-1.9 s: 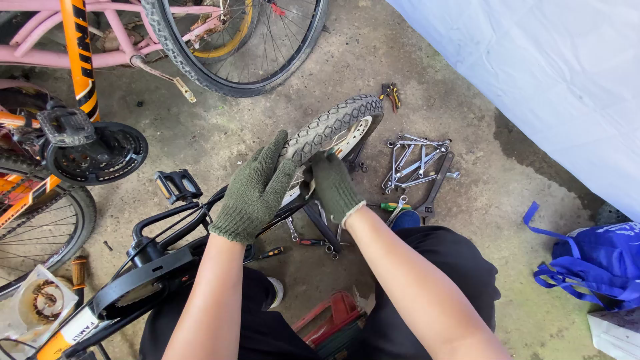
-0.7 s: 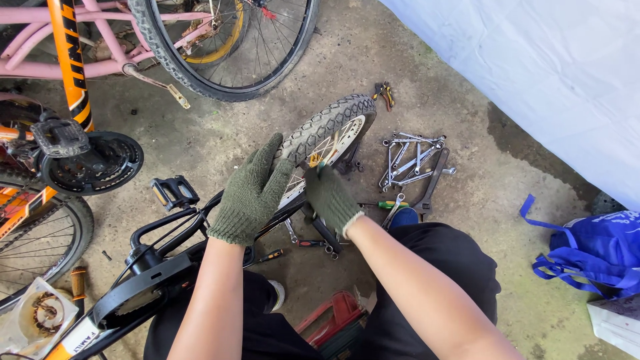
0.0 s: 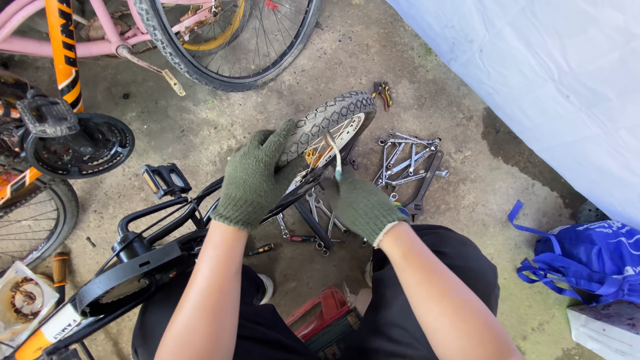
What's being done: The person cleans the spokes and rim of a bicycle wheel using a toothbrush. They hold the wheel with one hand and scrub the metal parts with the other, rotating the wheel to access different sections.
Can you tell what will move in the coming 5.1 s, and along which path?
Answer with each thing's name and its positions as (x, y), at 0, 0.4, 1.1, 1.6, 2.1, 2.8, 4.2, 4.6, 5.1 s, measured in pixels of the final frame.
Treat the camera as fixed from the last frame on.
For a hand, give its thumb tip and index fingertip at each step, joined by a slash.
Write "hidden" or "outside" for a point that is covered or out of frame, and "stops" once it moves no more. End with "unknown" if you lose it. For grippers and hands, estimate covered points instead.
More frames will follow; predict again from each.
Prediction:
white and green toothbrush: (337, 160) (325, 168) (327, 153) (315, 166) (317, 158) (325, 157) (353, 133) (319, 156) (314, 162)
left hand: (298, 163)/(292, 122) (299, 161)/(287, 124) (281, 152)/(289, 127) (280, 152)/(287, 130) (279, 152)/(284, 131) (279, 148)/(281, 132) (287, 157)/(278, 140) (287, 153)/(279, 134) (289, 155)/(281, 135)
right hand: (321, 190)/(338, 185) (333, 183)/(339, 171) (332, 158)/(331, 151) (322, 168)/(321, 161) (321, 158)/(325, 156) (330, 159)/(333, 155) (358, 136)/(360, 130) (329, 155)/(333, 151) (319, 161)/(330, 158)

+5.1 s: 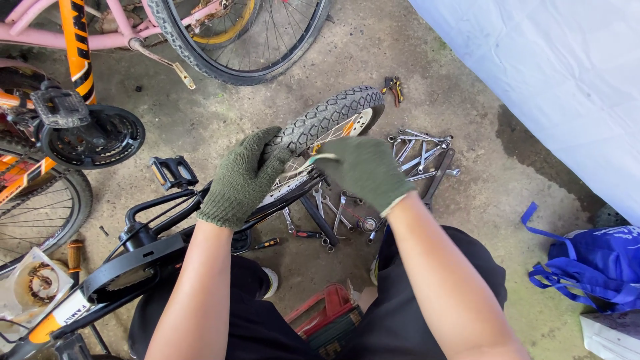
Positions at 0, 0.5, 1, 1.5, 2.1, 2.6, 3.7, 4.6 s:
white and green toothbrush: (312, 159) (298, 175) (290, 181) (293, 175) (311, 158) (317, 146) (332, 150) (282, 191)
left hand: (285, 152)/(278, 131) (282, 154)/(278, 132) (276, 147)/(280, 130) (277, 148)/(280, 131) (276, 147)/(279, 131) (304, 165)/(283, 120) (289, 159)/(279, 120) (280, 154)/(285, 125)
right hand: (317, 159)/(329, 156) (308, 171)/(311, 165) (298, 175)/(304, 174) (304, 174)/(310, 169) (316, 157)/(327, 154) (323, 150)/(328, 144) (338, 157)/(339, 150) (286, 198)/(296, 195)

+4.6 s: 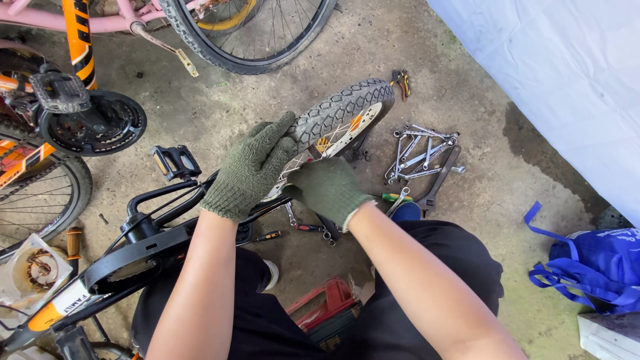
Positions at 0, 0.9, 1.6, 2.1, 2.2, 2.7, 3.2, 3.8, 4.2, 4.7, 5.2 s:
white and green toothbrush: (286, 185) (289, 181) (293, 170) (305, 160) (315, 154) (312, 156) (313, 155) (325, 143) (309, 157) (320, 152) (325, 149)
left hand: (286, 147)/(292, 117) (280, 154)/(282, 127) (295, 152)/(297, 119) (293, 151)/(296, 119) (294, 150)/(296, 118) (292, 154)/(292, 119) (292, 153)/(291, 119) stops
right hand: (290, 192)/(299, 189) (292, 184)/(304, 183) (299, 177)/(311, 173) (304, 168)/(324, 164) (308, 163)/(332, 160) (308, 161)/(320, 164) (309, 162)/(328, 162) (322, 148)/(335, 144) (312, 161)/(328, 159) (322, 157)/(330, 151) (328, 154)/(337, 150)

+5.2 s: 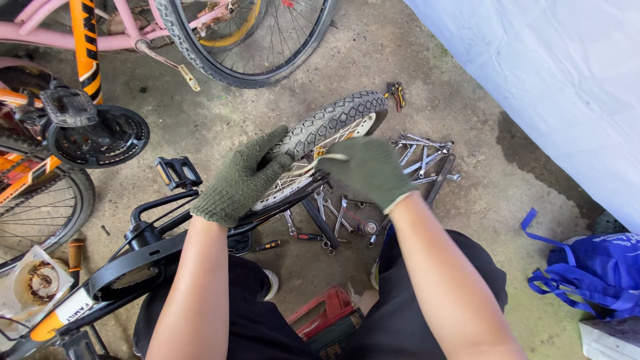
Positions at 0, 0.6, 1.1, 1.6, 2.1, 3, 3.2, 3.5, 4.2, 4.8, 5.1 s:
white and green toothbrush: (320, 158) (349, 135) (352, 135) (310, 161) (302, 170) (304, 171) (313, 158) (309, 164) (322, 152) (329, 144) (296, 174)
right hand: (323, 162)/(331, 159) (349, 143)/(355, 135) (352, 145)/(359, 135) (314, 166)/(321, 158) (302, 175)/(314, 172) (312, 175)/(320, 170) (308, 163)/(323, 157) (313, 165)/(321, 162) (325, 156)/(342, 154) (331, 148)/(343, 144) (298, 180)/(308, 169)

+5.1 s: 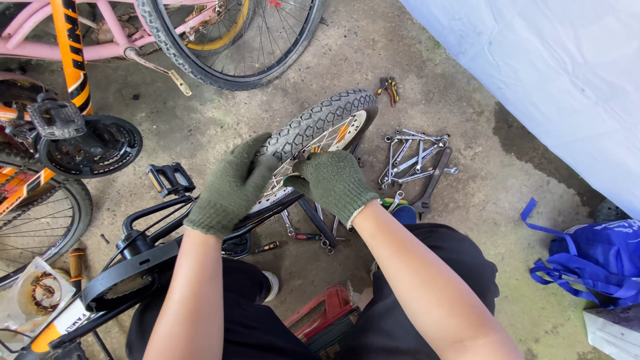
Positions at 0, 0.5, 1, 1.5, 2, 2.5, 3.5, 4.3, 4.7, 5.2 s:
white and green toothbrush: (289, 176) (313, 154) (318, 150) (319, 152) (284, 187) (292, 180) (323, 149) (319, 158) (294, 173) (298, 171)
small bicycle wheel with white rim: (314, 143) (312, 146) (312, 147) (311, 148) (309, 147) (306, 151) (302, 149) (304, 150) stops
left hand: (276, 168)/(268, 138) (293, 166)/(279, 126) (283, 161)/(271, 127) (267, 158)/(276, 132) (266, 157)/(275, 135) (261, 154)/(271, 135) (266, 155)/(275, 136) stops
right hand: (291, 182)/(301, 171) (313, 157)/(330, 156) (318, 156)/(332, 153) (323, 155)/(339, 151) (287, 190)/(302, 184) (289, 184)/(303, 180) (327, 153)/(347, 149) (321, 161)/(339, 161) (298, 177)/(314, 175) (309, 177)/(318, 171)

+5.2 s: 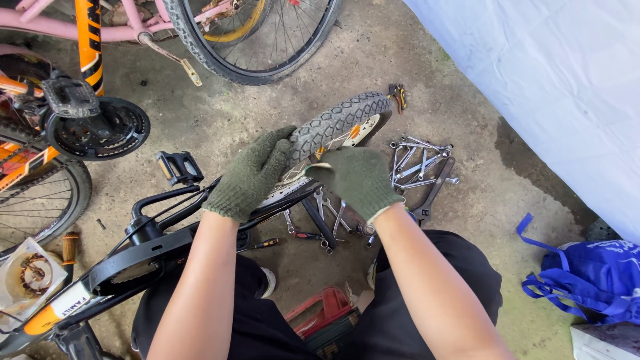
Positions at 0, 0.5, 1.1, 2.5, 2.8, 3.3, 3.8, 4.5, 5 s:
white and green toothbrush: (309, 166) (313, 165) (355, 142) (314, 165) (336, 146) (310, 165) (304, 171) (319, 161) (317, 165)
left hand: (282, 150)/(291, 134) (286, 148)/(286, 133) (293, 150)/(282, 141) (298, 159)/(281, 149) (300, 161)/(286, 149) (297, 159)/(283, 150) (300, 159)/(286, 148) (297, 157)/(285, 147) (299, 157)/(288, 142)
right hand: (320, 172)/(328, 167) (316, 167)/(332, 166) (360, 148)/(373, 151) (320, 167)/(330, 163) (340, 150)/(357, 147) (316, 169)/(323, 157) (312, 175)/(320, 167) (330, 164)/(341, 155) (323, 171)/(333, 159)

